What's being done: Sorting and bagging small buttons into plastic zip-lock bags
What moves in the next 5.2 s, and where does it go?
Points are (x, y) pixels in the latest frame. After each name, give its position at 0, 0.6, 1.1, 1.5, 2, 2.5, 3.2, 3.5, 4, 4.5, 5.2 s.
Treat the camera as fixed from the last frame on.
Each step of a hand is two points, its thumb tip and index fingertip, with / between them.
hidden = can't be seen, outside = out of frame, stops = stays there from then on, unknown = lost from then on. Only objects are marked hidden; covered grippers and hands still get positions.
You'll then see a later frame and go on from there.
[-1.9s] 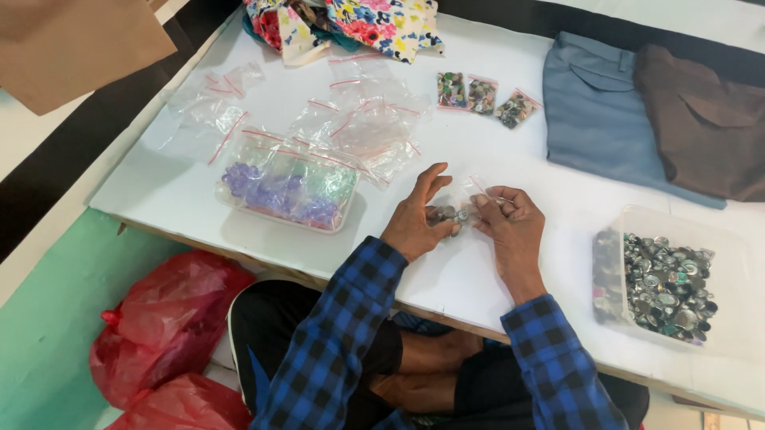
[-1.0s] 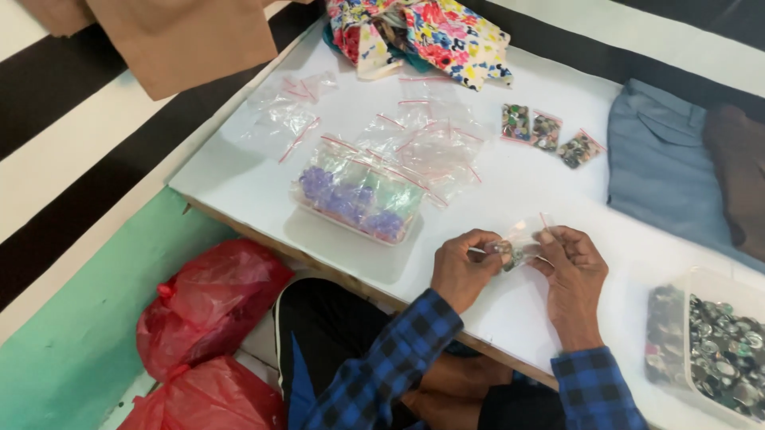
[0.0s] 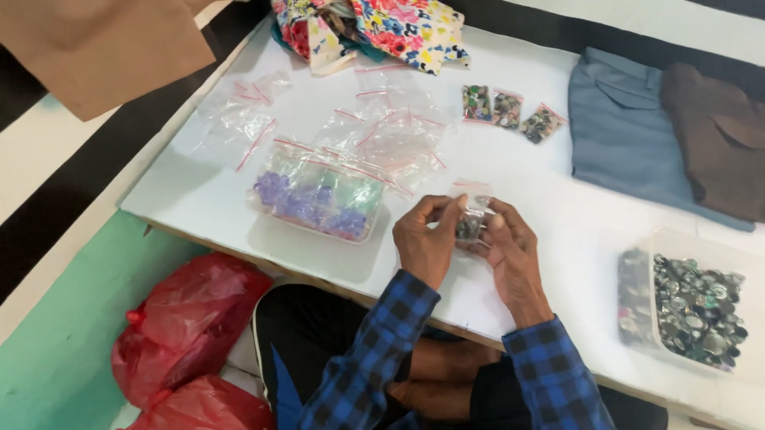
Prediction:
small zip-lock bag of silver buttons: (471, 217) (467, 213) (451, 226) (325, 186) (271, 173) (278, 175) stops
left hand: (463, 205)/(459, 208) (452, 213)/(445, 210) (426, 242)/(425, 239) (300, 211)/(286, 213) (257, 192)/(241, 172) (264, 185)/(253, 170) (293, 204)/(269, 193) (530, 269)/(528, 250) (657, 275)/(706, 254) (650, 269)/(664, 268) (650, 288)/(658, 293)
right hand: (496, 216)/(483, 202) (499, 216)/(500, 205) (476, 225)/(471, 214) (334, 157)/(338, 139) (278, 170)/(266, 155) (276, 158)/(270, 141) (367, 168)/(367, 159) (569, 218)/(562, 202) (684, 286)/(675, 280) (742, 284)/(724, 270) (710, 290)/(692, 289)

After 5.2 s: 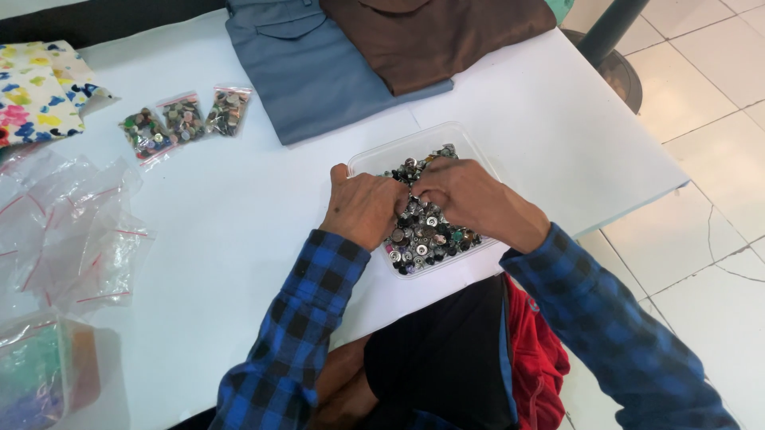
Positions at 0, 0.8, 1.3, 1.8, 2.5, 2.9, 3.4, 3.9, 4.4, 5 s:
bunch of dark brown buttons: hidden hidden hidden hidden hidden (431, 200) (300, 271) (238, 289) (231, 287) (239, 284)
left hand: (389, 216)/(395, 218) (405, 210)/(409, 207) (400, 211)/(406, 206) (403, 208)/(406, 206) (418, 212)/(425, 202) (430, 207)/(430, 200) (308, 277)/(301, 274) (249, 289)/(242, 287) (241, 285)/(236, 282) (243, 285)/(237, 282)
right hand: (419, 192)/(413, 196) (455, 215)/(457, 223) (444, 209)/(439, 209) (440, 220)/(433, 220) (431, 208)/(422, 208) (434, 201)/(427, 200) (313, 262)/(297, 263) (237, 290)/(239, 287) (236, 290)/(225, 286) (248, 288)/(225, 282)

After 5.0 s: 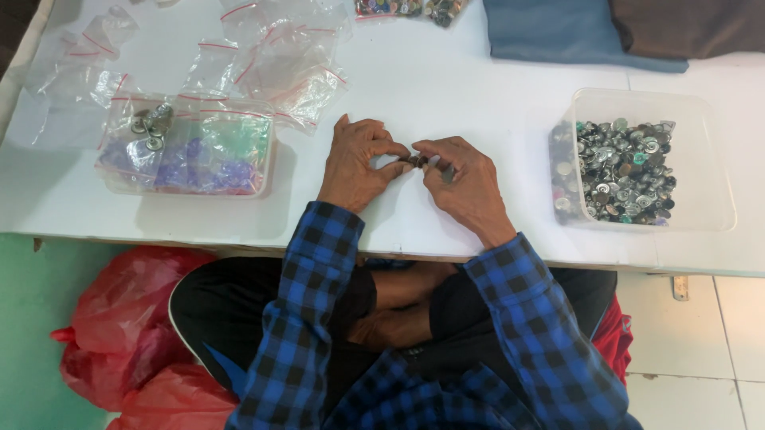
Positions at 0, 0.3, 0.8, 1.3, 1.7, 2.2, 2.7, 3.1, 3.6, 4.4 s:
bunch of dark brown buttons: (416, 160) (413, 160) (411, 160) (410, 160) (414, 162) (415, 158) (417, 160) (420, 164) (426, 164) (437, 164)
left hand: (411, 165)/(409, 159) (412, 166)/(408, 151) (407, 167)/(408, 155) (406, 164)/(408, 154) (406, 170)/(407, 145) (408, 165)/(410, 150) (415, 165)/(418, 153) (413, 177)/(410, 152) (500, 179)/(504, 156) (607, 164)/(623, 152)
right hand: (431, 165)/(415, 150) (430, 168)/(414, 153) (425, 167)/(418, 156) (426, 164)/(417, 156) (433, 168)/(427, 148) (430, 159)/(421, 150) (434, 165)/(423, 154) (434, 172)/(438, 143) (660, 172)/(638, 168) (654, 156)/(624, 163)

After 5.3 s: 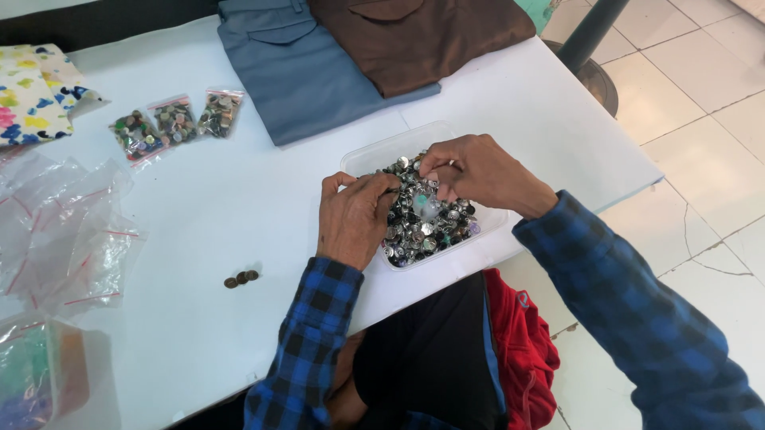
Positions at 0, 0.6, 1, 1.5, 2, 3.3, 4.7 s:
left hand: (392, 194)/(398, 186) (391, 198)/(397, 190) (392, 199)/(397, 191) (394, 199)/(397, 193) (392, 198)/(397, 191) (240, 315)/(244, 308) (243, 307)/(222, 290)
right hand: (433, 176)/(423, 181) (419, 185)/(407, 187) (421, 204)/(413, 206) (438, 193)/(427, 197) (423, 188)/(417, 190) (255, 313)/(237, 295) (258, 303)/(251, 291)

